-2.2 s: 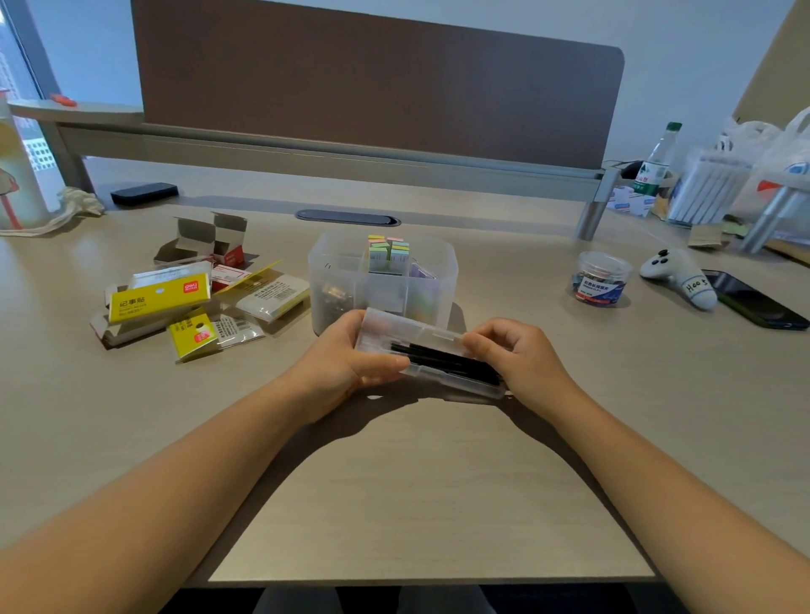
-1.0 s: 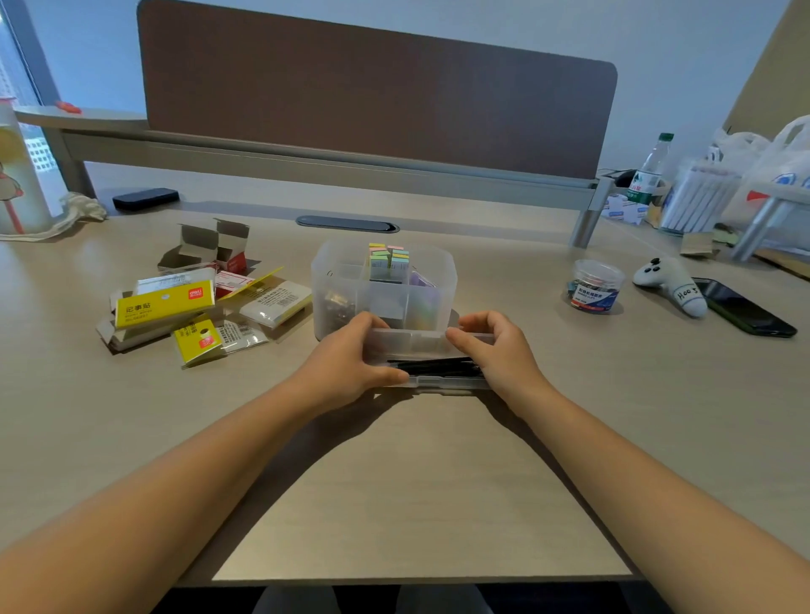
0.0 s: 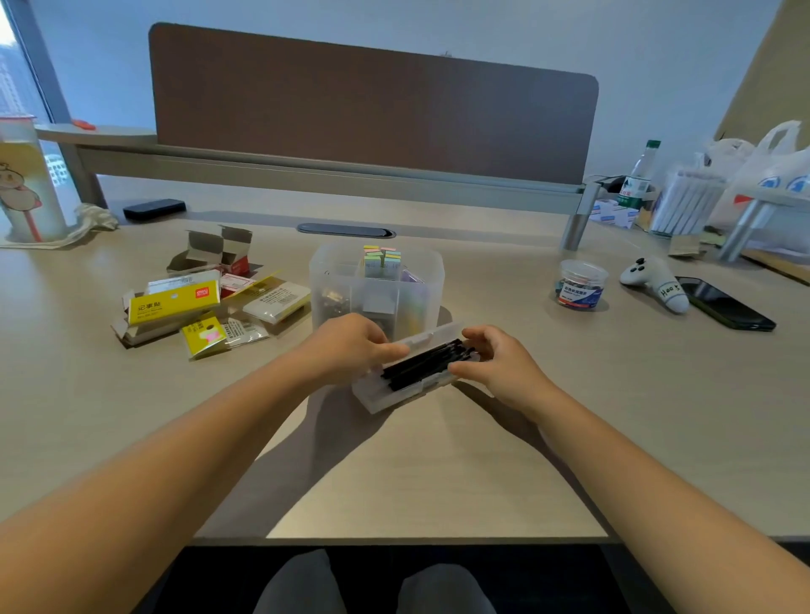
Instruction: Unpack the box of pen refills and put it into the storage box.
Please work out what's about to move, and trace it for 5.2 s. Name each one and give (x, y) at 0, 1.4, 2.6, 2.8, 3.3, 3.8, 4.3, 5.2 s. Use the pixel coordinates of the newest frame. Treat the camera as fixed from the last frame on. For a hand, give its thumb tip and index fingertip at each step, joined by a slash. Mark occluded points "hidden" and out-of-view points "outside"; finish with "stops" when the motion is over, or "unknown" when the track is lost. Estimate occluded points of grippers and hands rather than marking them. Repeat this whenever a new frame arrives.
clear plastic pen refill case: (411, 368) (380, 397) (350, 387) (350, 379) (341, 374) (338, 373) (340, 370) (314, 344)
bunch of black pen refills: (424, 365) (377, 379) (334, 366) (333, 362) (328, 356) (332, 354) (332, 351) (357, 229)
left hand: (411, 342)/(394, 360) (363, 376)/(361, 323) (304, 373)/(322, 307) (306, 380)/(328, 315) (307, 379)/(326, 319) (315, 380)/(317, 315) (305, 377)/(318, 320) (254, 340)/(297, 306)
right hand: (445, 360)/(458, 326) (380, 356)/(363, 333) (351, 351)/(346, 350) (352, 347)/(343, 349) (338, 364)/(345, 345) (344, 354)/(340, 335) (344, 366)/(348, 357) (342, 245)/(345, 269)

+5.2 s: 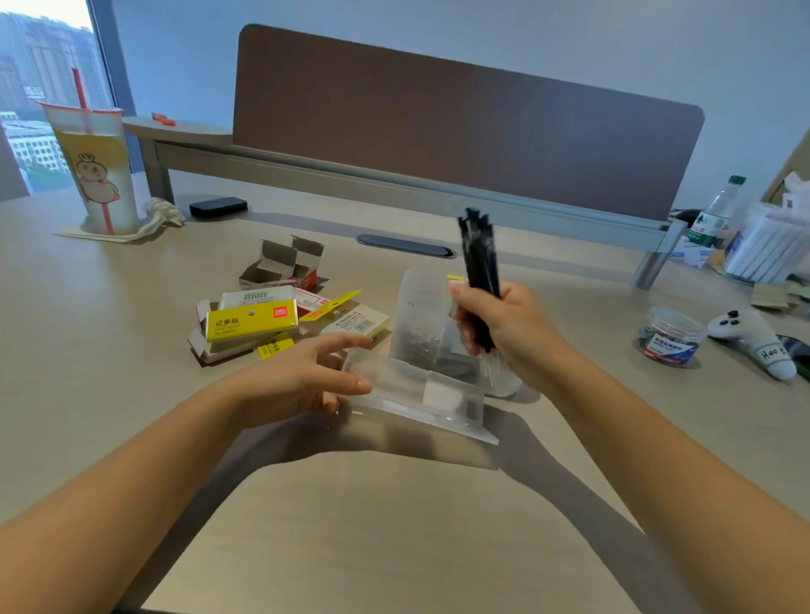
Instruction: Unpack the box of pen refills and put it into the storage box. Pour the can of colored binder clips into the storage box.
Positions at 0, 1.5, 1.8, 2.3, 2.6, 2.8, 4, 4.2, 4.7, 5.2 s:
clear plastic pen refill case: (415, 396) (401, 392) (356, 356) (300, 322) (303, 318) (302, 320) (293, 322) stops
bunch of black pen refills: (480, 276) (416, 267) stops
clear plastic can with blue label: (671, 341) (671, 341) (671, 341) (671, 341) (671, 341) (671, 341) (660, 338) (650, 355) (553, 388) (501, 385)
round clear plastic lid: (677, 320) (677, 320) (677, 320) (677, 320) (677, 320) (677, 320) (666, 321) (660, 336) (576, 368) (521, 361)
colored binder clips: (668, 347) (668, 347) (668, 347) (668, 347) (668, 347) (668, 347) (657, 343) (645, 361) (539, 397) (490, 390)
left hand: (367, 396)/(387, 343) (374, 384)/(367, 351) (306, 327)/(305, 340) (282, 339)/(255, 333) (280, 333)/(242, 319) (306, 350)/(274, 308) (581, 442)/(571, 390) (583, 442)/(569, 391) (559, 431)/(531, 351) (514, 421)/(496, 364)
right hand: (448, 285)/(454, 315) (449, 287)/(452, 262) (464, 369)/(452, 363) (407, 428)/(400, 395) (405, 430)/(399, 394) (423, 434)/(416, 397) (636, 341)/(674, 322) (628, 350)/(674, 328) (538, 382)/(559, 347) (493, 358)/(507, 332)

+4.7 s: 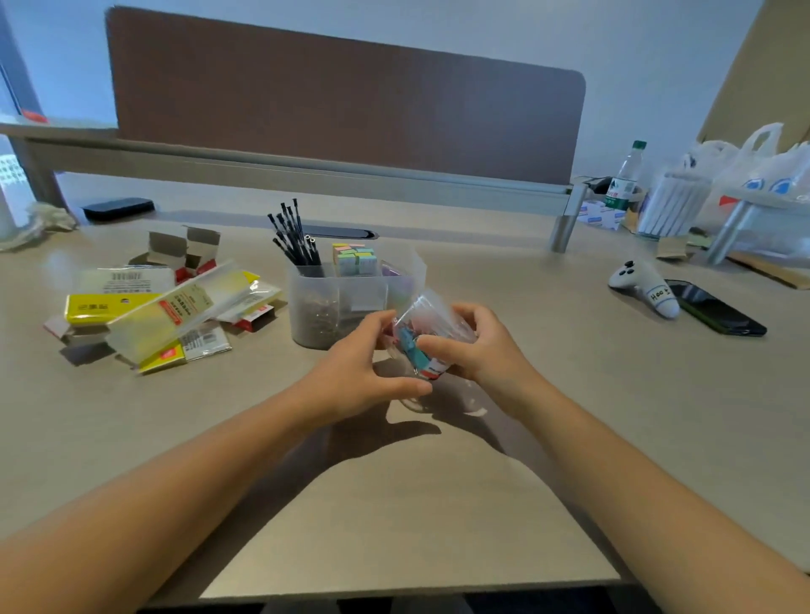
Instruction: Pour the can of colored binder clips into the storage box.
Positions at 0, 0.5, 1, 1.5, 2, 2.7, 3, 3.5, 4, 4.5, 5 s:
clear plastic can with blue label: (428, 339) (371, 340) (376, 343) (390, 335) (364, 330) (371, 351) (367, 348) (357, 332) (399, 281) (396, 211) (381, 201)
round clear plastic lid: (444, 317) (385, 314) (388, 313) (402, 307) (370, 298) (386, 322) (409, 295) (436, 362) stops
colored binder clips: (416, 349) (362, 346) (366, 352) (377, 340) (362, 337) (365, 355) (369, 343) (357, 329) (400, 278) (398, 209) (382, 203)
left hand: (434, 379)/(413, 309) (391, 375)/(372, 322) (396, 388)/(383, 320) (390, 362)/(374, 304) (371, 363)/(357, 302) (379, 381)/(374, 315) (365, 378)/(368, 322) (358, 361)/(356, 300) (395, 287)/(394, 259) (390, 200)/(388, 193) (376, 201)/(374, 183)
right hand: (412, 335)/(439, 301) (361, 316)/(383, 291) (372, 334)/(381, 283) (379, 309)/(400, 269) (375, 323)/(406, 265) (372, 334)/(391, 284) (411, 313)/(413, 270) (414, 373)/(427, 331) (435, 263)/(412, 276) (444, 212)/(435, 223) (399, 244)/(395, 242)

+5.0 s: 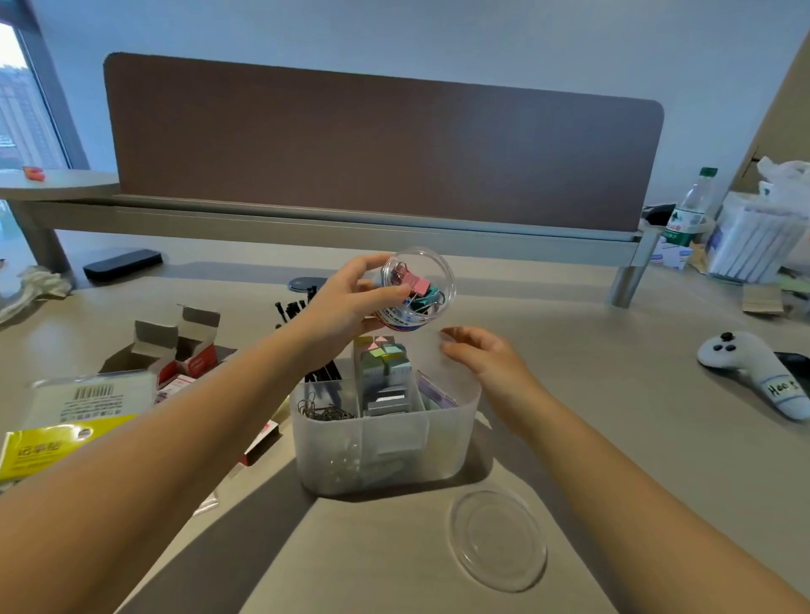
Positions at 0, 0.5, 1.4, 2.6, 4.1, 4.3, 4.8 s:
clear plastic can with blue label: (415, 290) (426, 294) (422, 293) (428, 291) (426, 289) (423, 283) (449, 298)
colored binder clips: (416, 291) (425, 295) (422, 303) (421, 303) (429, 361) stops
left hand: (409, 286)/(404, 257) (419, 303)/(422, 253) (412, 312)/(420, 249) (414, 325)/(416, 253) (413, 323)/(411, 246) (413, 316)/(405, 242) (443, 289)/(437, 252)
right hand: (437, 335)/(431, 327) (418, 346)/(423, 330) (416, 361)/(421, 332) (416, 356)/(423, 334) (419, 358)/(423, 339) (420, 352)/(425, 337) (461, 324)/(471, 285)

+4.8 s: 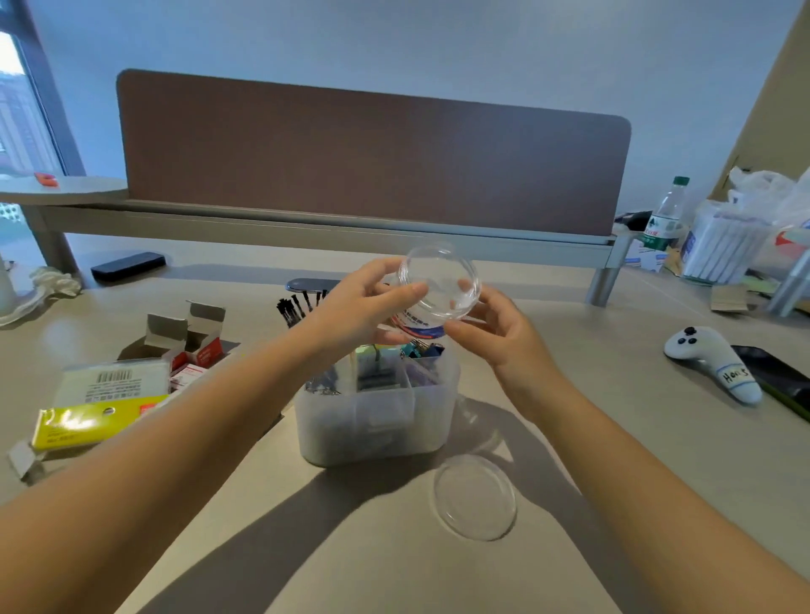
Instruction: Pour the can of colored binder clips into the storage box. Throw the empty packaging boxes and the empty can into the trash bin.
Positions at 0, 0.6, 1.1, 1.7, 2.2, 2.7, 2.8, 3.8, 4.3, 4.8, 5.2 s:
clear plastic pen refill case: hidden (177, 414) (177, 414) (177, 414) (177, 414) (177, 414) (177, 414) (177, 414) (164, 430) (153, 385) (188, 374)
clear plastic can with blue label: (433, 291) (348, 426) (231, 429) outside outside outside stops
round clear plastic lid: (475, 496) (470, 496) (312, 530) hidden outside outside outside hidden hidden hidden hidden
large clear wrapper with yellow header: (104, 405) (104, 405) (104, 405) (104, 405) (104, 405) (104, 405) (104, 405) (104, 405) (104, 405) (69, 416) (110, 396)
small red and white box: (263, 420) (263, 420) hidden hidden hidden hidden hidden hidden hidden hidden (200, 386)
flat opened cardboard box: (32, 461) (32, 461) (32, 461) (32, 461) (32, 461) (32, 461) (32, 461) (32, 461) (32, 461) (63, 455) (122, 428)
left hand: (426, 282)/(422, 251) (386, 558)/(338, 442) (200, 550)/(152, 462) unknown
right hand: (442, 312)/(451, 279) (443, 525)/(476, 427) (281, 585)/(291, 461) unknown

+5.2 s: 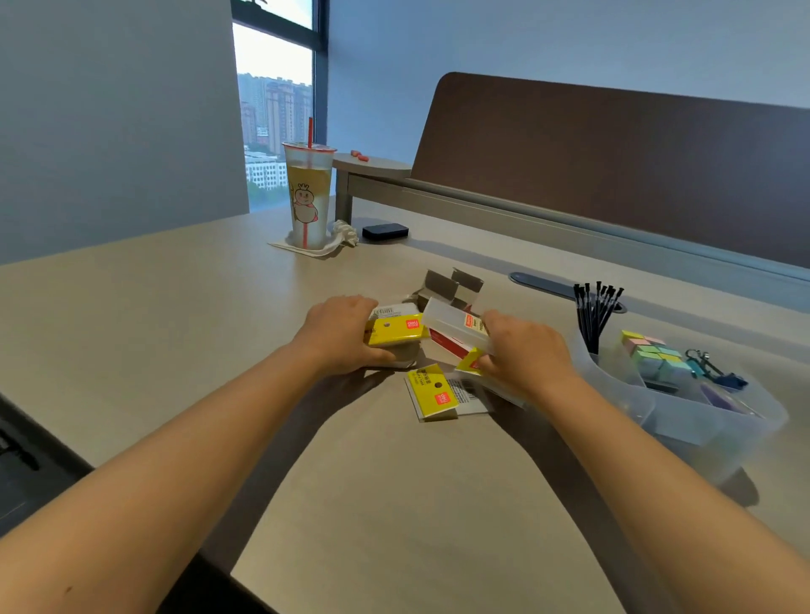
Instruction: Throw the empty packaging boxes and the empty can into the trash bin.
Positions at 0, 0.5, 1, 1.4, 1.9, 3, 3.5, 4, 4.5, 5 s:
clear plastic pen refill case: (466, 328) (475, 310) (524, 343) (519, 356) (502, 352) (128, 375) (49, 605) outside outside outside
large clear wrapper with yellow header: (396, 327) (408, 327) (445, 365) (432, 379) (412, 369) outside outside outside outside outside
small clear wrapper with yellow header: (445, 392) (445, 392) (480, 367) (476, 374) (458, 374) outside outside outside hidden hidden
flat opened cardboard box: (399, 354) (396, 354) (366, 341) stops
left hand: (404, 353)/(382, 300) (404, 339)/(394, 309) (461, 415)/(433, 353) (434, 397)/(415, 376) (410, 371)/(408, 350) outside outside outside outside outside
right hand: (469, 342)/(476, 312) (457, 335)/(477, 286) (507, 369)/(530, 327) (502, 380)/(524, 344) (485, 374)/(506, 343) outside/(47, 382) outside outside outside outside

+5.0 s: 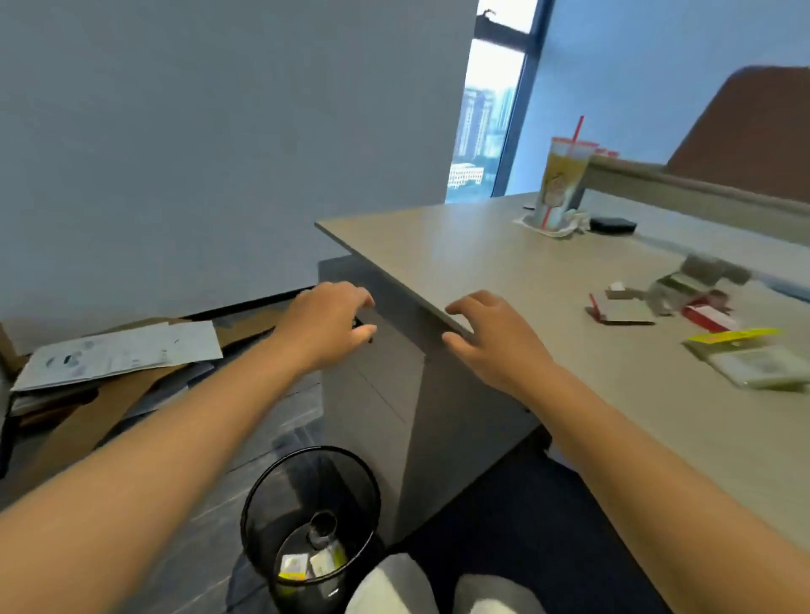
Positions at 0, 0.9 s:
whitish wrapper with yellow flap: (753, 360) (721, 352)
left hand: (379, 318)/(373, 293) (630, 327)/(611, 282)
right hand: (440, 326)/(441, 298) (699, 362)/(724, 318)

